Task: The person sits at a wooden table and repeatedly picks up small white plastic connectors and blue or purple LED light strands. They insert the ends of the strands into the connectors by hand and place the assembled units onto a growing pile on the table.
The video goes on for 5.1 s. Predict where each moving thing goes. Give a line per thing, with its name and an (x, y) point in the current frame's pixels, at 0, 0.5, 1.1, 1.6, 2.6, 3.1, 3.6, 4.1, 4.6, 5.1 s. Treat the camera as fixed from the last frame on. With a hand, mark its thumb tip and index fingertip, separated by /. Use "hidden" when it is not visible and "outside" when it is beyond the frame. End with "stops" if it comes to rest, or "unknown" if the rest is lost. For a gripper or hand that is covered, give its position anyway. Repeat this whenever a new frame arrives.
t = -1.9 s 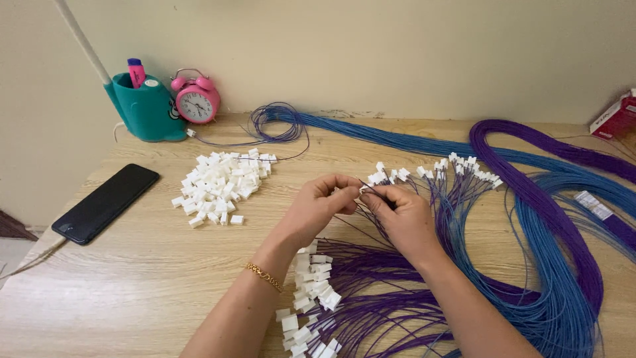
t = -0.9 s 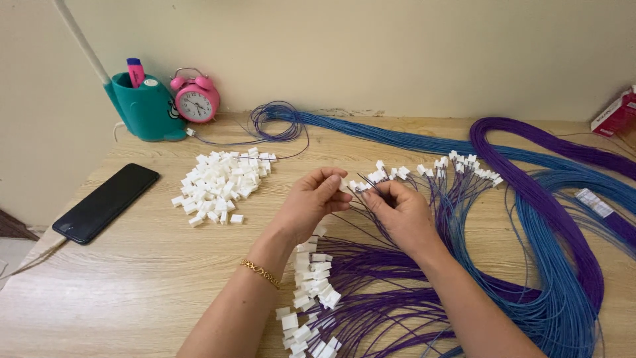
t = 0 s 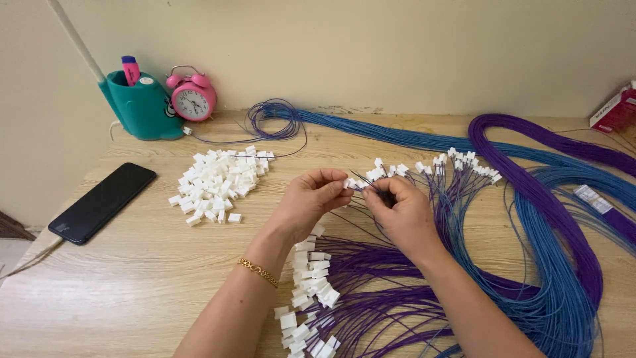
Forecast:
white connector with purple wire: (347, 184) (344, 185) (348, 190) (350, 191) (342, 189) (341, 202) (367, 183) hidden hidden hidden
white connector with purple wire: hidden hidden hidden hidden hidden (315, 204) (320, 197) (345, 176) (349, 171) (351, 176)
few thin blue wires: (370, 185) (366, 186) (368, 193) (368, 195) (355, 191) (348, 198) (376, 178) (420, 155) (369, 170) (363, 174)
left hand: (343, 185)/(346, 178) (343, 188)/(344, 180) (346, 191)/(348, 183) (348, 193)/(351, 182) (339, 194)/(338, 182) (314, 199)/(317, 187) (323, 205)/(323, 194) (349, 187)/(351, 174) (348, 174)/(354, 166) (354, 173)/(354, 171)
right hand: (366, 196)/(370, 193) (367, 194)/(373, 194) (366, 197)/(371, 193) (365, 200)/(371, 197) (353, 195)/(350, 193) (349, 210)/(345, 216) (374, 183)/(369, 191) (421, 164)/(416, 167) (373, 171)/(372, 172) (368, 177)/(365, 176)

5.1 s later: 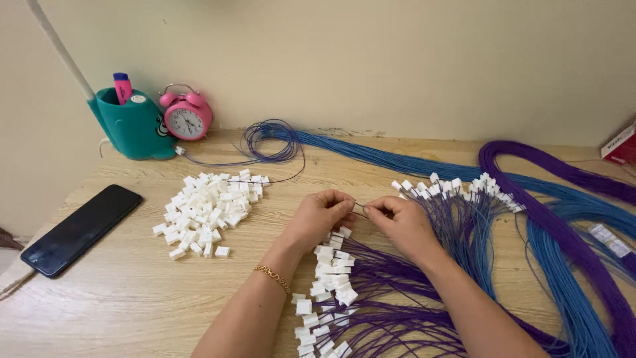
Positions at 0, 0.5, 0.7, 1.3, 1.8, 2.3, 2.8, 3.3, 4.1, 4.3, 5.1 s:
white connector with purple wire: (345, 232) (345, 232) (345, 232) (345, 232) (345, 232) (345, 232) (345, 232) (347, 227) (350, 220) (357, 216) (359, 214)
few thin blue wires: (362, 206) (364, 204) (365, 204) (370, 207) (370, 207) (364, 202) (376, 209) (378, 208) (366, 212) (371, 208) (374, 214)
left hand: (353, 204)/(353, 201) (351, 202)/(352, 202) (348, 199)/(351, 196) (345, 200)/(353, 197) (355, 204)/(359, 200) (356, 200)/(356, 193) (346, 216)/(357, 204) (345, 232)/(353, 228) (347, 232)/(355, 224) (354, 219)/(361, 213) (355, 216)/(365, 213)
right hand: (368, 210)/(365, 208) (368, 208)/(366, 205) (369, 210)/(370, 206) (370, 211)/(374, 206) (367, 210)/(369, 209) (363, 211)/(355, 207) (380, 212)/(377, 212) (383, 210)/(378, 207) (378, 214)/(374, 208) (377, 212)/(376, 207) (382, 218)/(382, 217)

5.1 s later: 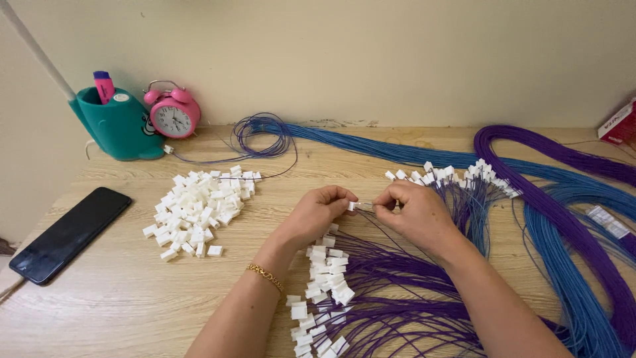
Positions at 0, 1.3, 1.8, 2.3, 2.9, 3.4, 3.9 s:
white connector with purple wire: (353, 206) (357, 205) (385, 181) (356, 191) stops
left hand: (349, 209)/(359, 205) (354, 203)/(358, 198) (362, 221)/(362, 217) (361, 228)/(362, 230) (359, 229)/(361, 234) (358, 228)/(360, 232) (357, 228)/(359, 229)
right hand: (376, 209)/(377, 208) (372, 197)/(369, 193) (414, 195)/(412, 196) outside outside outside outside

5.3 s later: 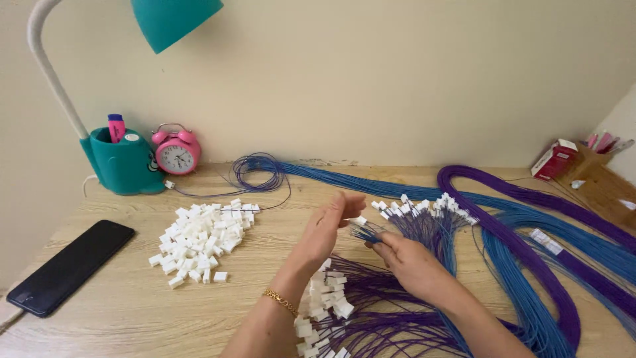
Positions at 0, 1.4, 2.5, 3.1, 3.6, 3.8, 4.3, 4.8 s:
white connector with purple wire: hidden hidden (335, 231) (342, 226) (343, 225) (342, 226) (346, 228) (350, 230)
bunch of blue wires: (370, 237) (366, 221) (380, 215) (376, 220) (377, 220) (377, 220) (375, 220) (371, 222)
left hand: (340, 194)/(367, 198) (351, 226)/(350, 226) (332, 236)/(333, 233) (338, 221)/(345, 219) (341, 222)/(347, 218) (340, 222)/(345, 219) (343, 226)/(347, 221) (346, 227)/(350, 223)
right hand: (374, 245)/(377, 258) (358, 223)/(358, 231) (368, 214)/(371, 222) (362, 229)/(366, 228) (365, 230)/(367, 231) (365, 230)/(370, 230) (362, 231)/(369, 233) (361, 234)/(364, 236)

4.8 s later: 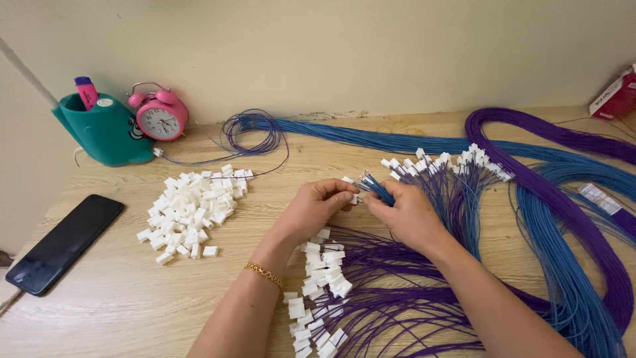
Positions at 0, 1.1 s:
white connector with purple wire: (355, 199) (365, 184)
right hand: (367, 204)/(372, 206) (373, 186)/(378, 194)

